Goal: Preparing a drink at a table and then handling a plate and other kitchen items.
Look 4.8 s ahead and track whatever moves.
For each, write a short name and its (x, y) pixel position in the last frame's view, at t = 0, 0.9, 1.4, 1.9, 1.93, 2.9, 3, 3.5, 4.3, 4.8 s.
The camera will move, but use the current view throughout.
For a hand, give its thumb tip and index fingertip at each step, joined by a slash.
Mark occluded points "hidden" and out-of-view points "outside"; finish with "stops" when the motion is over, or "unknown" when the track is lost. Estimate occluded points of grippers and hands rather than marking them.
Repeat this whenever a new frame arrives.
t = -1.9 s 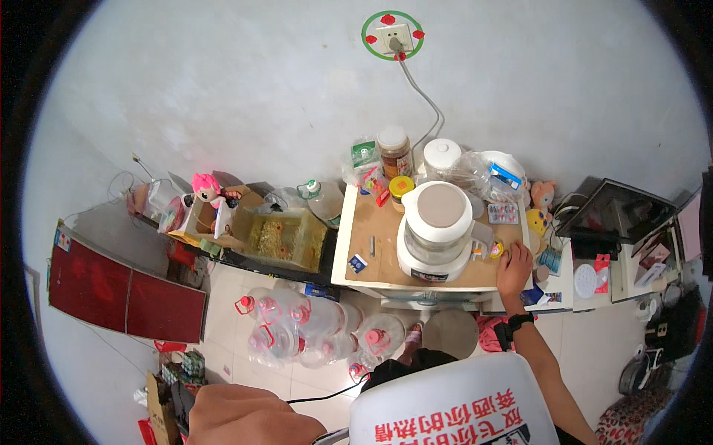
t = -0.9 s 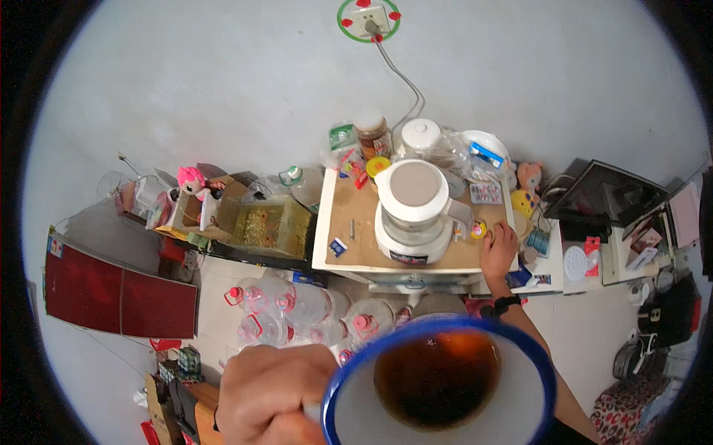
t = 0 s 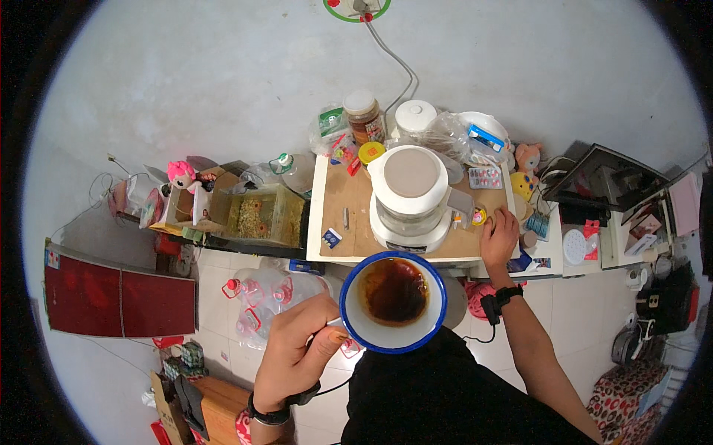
white enamel mug with blue rim: (393, 303) (395, 303) (381, 329) (405, 394) (409, 397) outside outside outside (360, 291) (369, 294)
left hand: (348, 331)/(344, 325) (349, 332)/(347, 328) (334, 354)/(329, 345) outside/(302, 424) outside/(302, 430) outside outside outside (328, 317)/(331, 337) (334, 318)/(334, 330)

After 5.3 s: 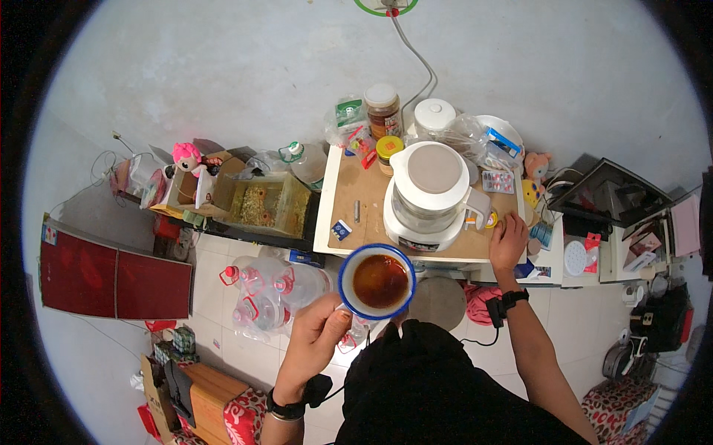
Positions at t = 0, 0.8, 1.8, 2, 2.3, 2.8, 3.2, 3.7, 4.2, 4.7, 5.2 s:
white enamel mug with blue rim: (377, 281) (421, 396) hidden hidden hidden hidden (313, 188) (354, 190) (361, 200) (365, 199) (357, 195)
glass kettle with white lid: (429, 185) (429, 185) (429, 185) (429, 185) (429, 185) (429, 185) (429, 185) (429, 185) (432, 184) (368, 162) (355, 168)
left hand: (347, 311)/(346, 323) outside unknown
right hand: (501, 225)/(509, 216) (501, 226)/(509, 216) (499, 223)/(506, 214) (498, 223)/(505, 213) (498, 220)/(505, 212) (499, 226)/(506, 217) (502, 226)/(508, 218) (504, 230)/(510, 221) (515, 225)/(517, 220) (490, 181)/(483, 190) (492, 165)/(490, 182)

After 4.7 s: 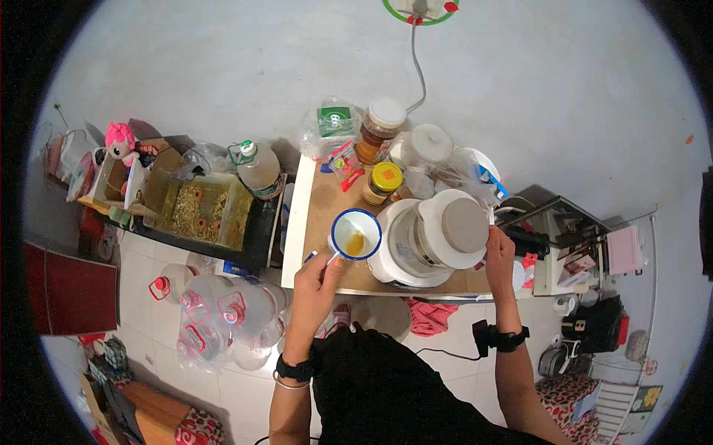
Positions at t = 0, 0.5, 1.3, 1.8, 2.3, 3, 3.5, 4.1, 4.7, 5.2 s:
white enamel mug with blue rim: (355, 235) (354, 233) (351, 244) (356, 247) (350, 259) (311, 263) (292, 259) (317, 301) (356, 320) (408, 342)
glass kettle with white lid: (443, 233) (423, 236) (364, 252) (418, 244) (440, 234) (447, 231) stops
left hand: (335, 260)/(331, 276) (337, 259)/(331, 264) (334, 269)/(327, 275) (336, 269)/(331, 282) (323, 283)/(317, 290) (294, 292)/(295, 311) (271, 291)/(276, 311) (292, 328)/(295, 345) (332, 352)/(329, 365) (389, 385)/(377, 380)
right hand: (490, 228)/(478, 234) (500, 217)/(493, 231) (479, 211)/(496, 221) (503, 204)/(506, 220) (514, 201)/(503, 225) (496, 222)/(483, 232) (493, 254)/(488, 248) (468, 266)/(475, 261) stops

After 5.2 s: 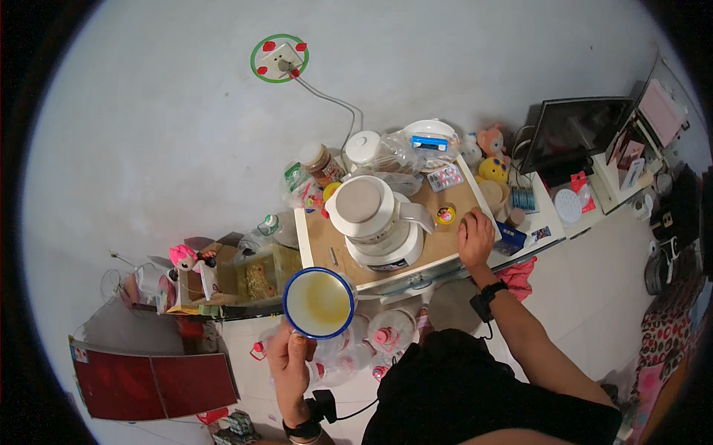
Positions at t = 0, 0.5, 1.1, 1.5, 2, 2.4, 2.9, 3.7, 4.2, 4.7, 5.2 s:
white enamel mug with blue rim: (319, 303) (306, 356) (195, 425) outside hidden hidden hidden (326, 230) stops
blue and white box: (429, 144) (429, 144) (429, 144) (429, 144) (429, 144) (429, 144) (429, 144) (429, 144) (429, 146) (455, 124) (476, 128)
left hand: (295, 329)/(311, 335) (269, 395)/(266, 372) outside unknown
right hand: (464, 226)/(469, 216) (463, 226)/(467, 216) (466, 225)/(470, 215) (466, 227)/(470, 217) (464, 225)/(468, 215) (466, 223)/(469, 215) (468, 226)/(472, 219) (466, 228)/(473, 220) (441, 159)/(447, 142) (468, 142)/(475, 131) (490, 137)/(488, 143)

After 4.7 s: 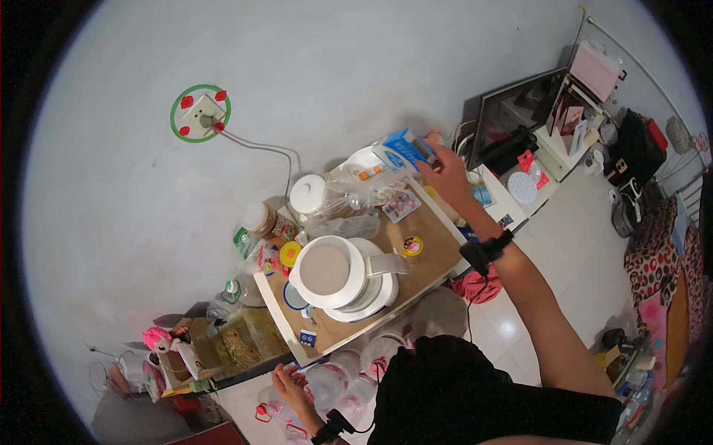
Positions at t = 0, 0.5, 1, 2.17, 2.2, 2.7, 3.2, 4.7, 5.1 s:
blue and white box: (405, 150) (429, 146) (379, 164) (424, 144) (428, 143) (496, 181) (493, 307) (388, 398) (393, 391)
white plate with colorful pattern: (375, 170) (375, 170) (376, 174) (417, 155) (419, 156) (486, 197) (476, 319) (386, 400) (394, 393)
clear plastic bag with brown contents: (350, 196) (350, 196) (350, 196) (350, 196) (350, 196) (350, 196) (350, 196) (378, 169) (392, 152)
left hand: (278, 369)/(282, 363) (288, 357)/(292, 353) (286, 392)/(288, 385) (309, 363)/(312, 358) (312, 362)/(315, 358) (434, 316)/(436, 306) (424, 331)/(433, 321) (352, 424)/(356, 414) (359, 421)/(358, 409)
right hand: (422, 166)/(426, 152) (441, 153)/(440, 159) (393, 169)/(402, 173) (438, 159)/(441, 161) (441, 158)/(443, 161) (507, 197)/(507, 198) (505, 307)/(501, 298) (390, 176)/(387, 165) (390, 155)/(389, 152)

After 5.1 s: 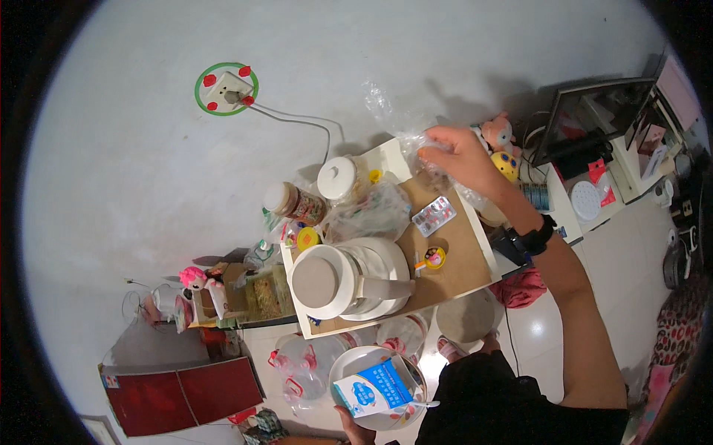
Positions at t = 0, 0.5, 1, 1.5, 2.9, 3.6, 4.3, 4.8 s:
blue and white box: (375, 388) (388, 392) (423, 354) (439, 372) (401, 194) stops
white plate with colorful pattern: (378, 388) (391, 390) (425, 351) (436, 350) (434, 360) stops
clear plastic bag with brown contents: (421, 156) (344, 203) (349, 209) (349, 209) (351, 208) (396, 166) (417, 243) (431, 229)
left hand: (334, 405)/(343, 391) (347, 414)/(361, 392) (378, 373)/(392, 353) (390, 370)/(404, 350) (389, 382)/(400, 366) (386, 381)/(398, 365) stops
right hand: (423, 153)/(425, 148) (370, 207)/(369, 192) (471, 352)/(452, 311) (470, 373)/(444, 335) (362, 191)/(359, 187) (405, 137)/(398, 136) (440, 239)/(441, 242) (455, 209)/(448, 191)

